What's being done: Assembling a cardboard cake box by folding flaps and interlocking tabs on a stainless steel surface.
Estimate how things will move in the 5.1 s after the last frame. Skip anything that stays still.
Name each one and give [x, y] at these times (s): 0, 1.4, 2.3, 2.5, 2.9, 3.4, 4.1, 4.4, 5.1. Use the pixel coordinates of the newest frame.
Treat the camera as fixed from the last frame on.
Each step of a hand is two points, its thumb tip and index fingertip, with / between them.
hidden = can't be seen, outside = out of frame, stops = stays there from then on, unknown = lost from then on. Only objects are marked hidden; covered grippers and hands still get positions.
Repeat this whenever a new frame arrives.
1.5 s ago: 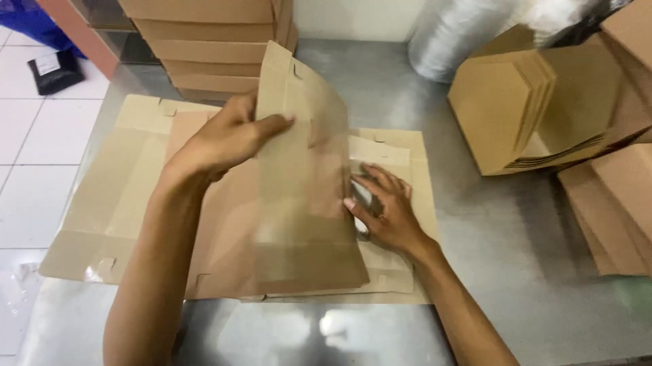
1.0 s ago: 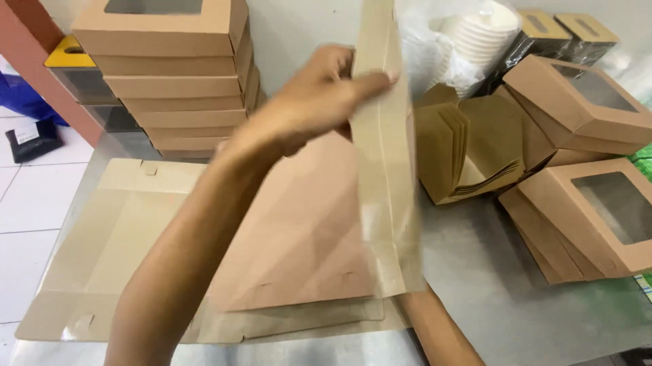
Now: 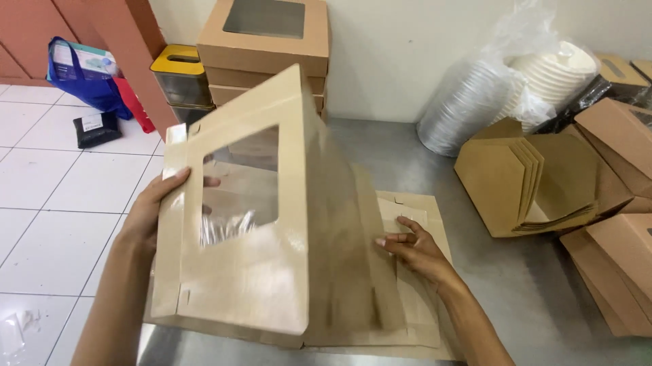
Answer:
kraft cardboard cake box with window: [301, 224] [300, 241] [306, 232] [306, 235] [308, 231] [304, 227] [309, 226] stops
left hand: [186, 174]/[200, 175] [387, 350]/[395, 271] [412, 312]/[406, 259] [410, 316]/[404, 262] [400, 278]/[402, 256] [389, 252]/[394, 249] [394, 243]/[405, 236] [397, 252]/[404, 251] [396, 254]/[407, 254]
right hand: [380, 244]/[399, 220] [438, 252]/[414, 238] [439, 268]/[426, 264] [431, 281]/[424, 269] [411, 270]/[412, 264] [415, 300]/[424, 286] [415, 270]/[410, 271] [412, 261]/[413, 273] [411, 261]/[411, 273]

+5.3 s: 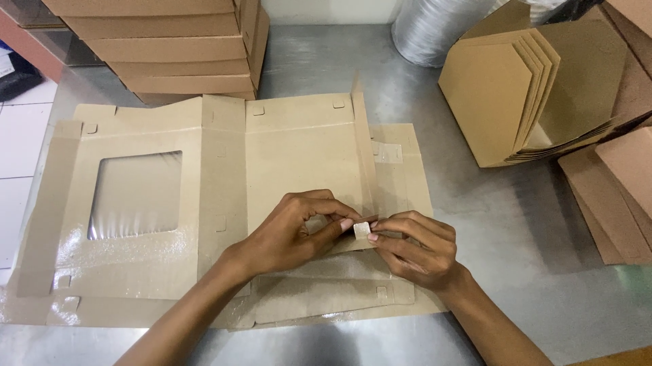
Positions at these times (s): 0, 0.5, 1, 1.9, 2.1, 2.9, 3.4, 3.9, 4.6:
kraft cardboard cake box with window: [224, 193] [223, 193] [222, 194] [217, 193] [215, 193] [215, 191] [215, 193] [222, 208] [246, 223]
left hand: [349, 224]/[363, 223] [350, 231]/[369, 225] [346, 229]/[364, 222] [347, 236]/[361, 241] [341, 232]/[352, 224] [348, 236]/[346, 245] [345, 234]/[350, 223] [359, 277]/[373, 269] [136, 203]/[88, 172]
right hand: [370, 228]/[371, 244] [368, 229]/[367, 244] [365, 233]/[368, 236] [362, 238]/[361, 224] [362, 239]/[355, 224] [358, 249]/[356, 253] [353, 245]/[353, 246] [396, 195]/[392, 172] [406, 196]/[404, 165]

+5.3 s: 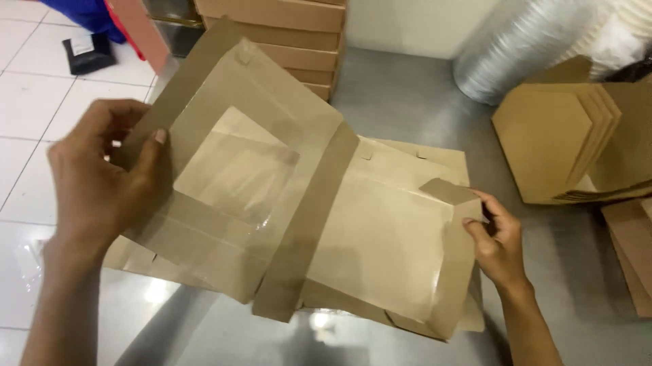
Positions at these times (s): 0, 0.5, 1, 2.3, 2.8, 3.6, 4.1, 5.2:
kraft cardboard cake box with window: [316, 213] [377, 198] [476, 203] [463, 199] [457, 183] [461, 177] [463, 180] [468, 179]
left hand: [158, 138]/[150, 119] [379, 29]/[385, 33] [559, 28]/[643, 27] [349, 238]/[350, 229] [345, 213]/[345, 207] [358, 228]/[358, 228] [363, 233]/[362, 235] [366, 239]/[369, 236]
right hand: [470, 220]/[463, 194] [473, 300]/[452, 252] [392, 352]/[368, 290] [363, 241]/[365, 232] [345, 285]/[358, 259] [374, 240]/[371, 248] [371, 250]/[365, 256] [371, 250]/[367, 254]

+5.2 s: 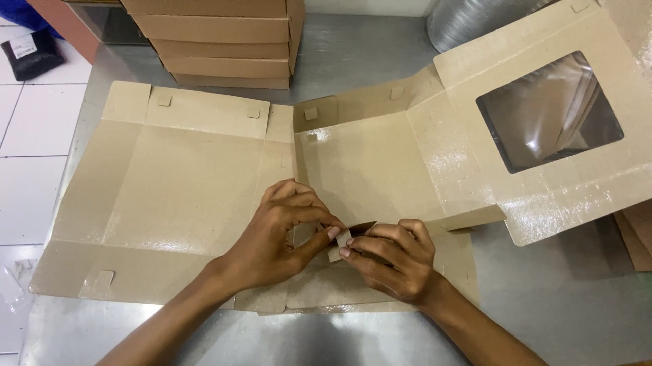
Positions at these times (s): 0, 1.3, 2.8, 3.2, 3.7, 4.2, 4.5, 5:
kraft cardboard cake box with window: [448, 155] [449, 156] [438, 163] [436, 164] [426, 166] [426, 170] [423, 170] [422, 176]
left hand: [341, 235]/[344, 230] [338, 239]/[342, 236] [340, 270]/[337, 241] [329, 269]/[324, 252] [326, 255]/[314, 266] [326, 260]/[320, 274] [321, 267]/[314, 281] [320, 270]/[307, 289]
right hand: [349, 246]/[343, 252] [347, 247]/[343, 254] [345, 238]/[347, 250] [343, 242]/[347, 255] [336, 265]/[333, 259] [333, 275]/[326, 273] [335, 283]/[325, 281] [329, 288]/[319, 284]

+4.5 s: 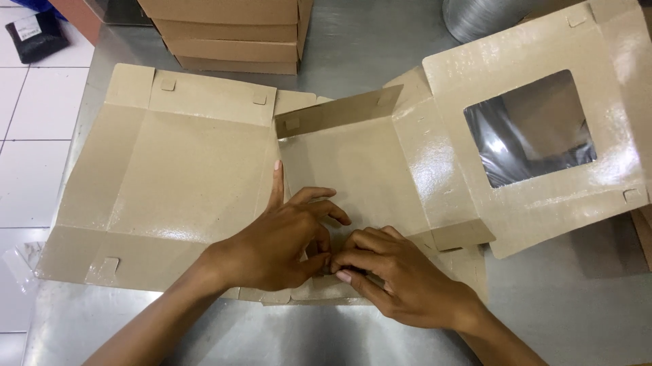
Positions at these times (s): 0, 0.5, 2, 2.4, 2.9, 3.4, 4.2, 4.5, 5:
kraft cardboard cake box with window: [436, 163] [434, 169] [437, 172] [428, 181] [434, 178] [409, 177] [375, 167] [379, 156] [348, 151]
left hand: [327, 261]/[320, 274] [326, 263]/[313, 282] [325, 257]/[316, 271] [321, 251]/[309, 267] [313, 292]/[311, 273] [243, 216]/[266, 217] [300, 222]/[303, 214] [311, 217]/[304, 230] [314, 227]/[314, 235]
right hand: [341, 277]/[331, 274] [336, 282]/[325, 278] [330, 283]/[323, 273] [322, 294]/[313, 285] [322, 271]/[320, 266] [345, 253]/[346, 229] [380, 239]/[372, 237] [369, 214]/[362, 213] [333, 205]/[333, 209]

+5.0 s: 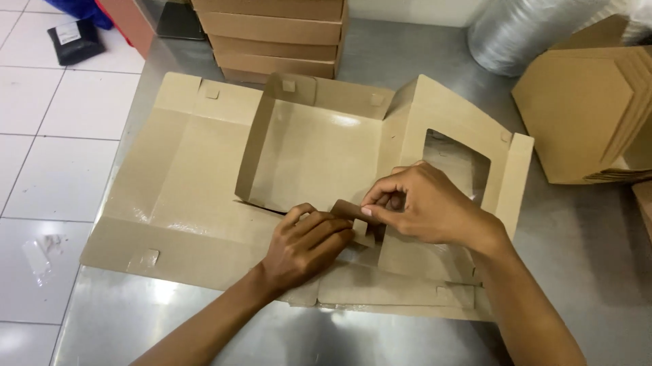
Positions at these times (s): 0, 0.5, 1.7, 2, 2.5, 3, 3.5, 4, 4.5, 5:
left hand: [351, 231]/[348, 239] [351, 233]/[349, 238] [354, 238]/[351, 242] [351, 244]/[351, 243] [350, 234]/[350, 234] [351, 233]/[354, 236] [348, 239]/[349, 240] [351, 243]/[347, 246] [356, 237]/[351, 234] [353, 250]/[350, 237]
right hand: [368, 212]/[366, 216] [365, 212]/[370, 222] [362, 220]/[367, 228] [366, 220]/[370, 229] [361, 217]/[363, 226] [357, 218]/[359, 226] [358, 226]/[362, 233] [360, 230]/[362, 239] [358, 226]/[358, 232] [357, 226]/[360, 234]

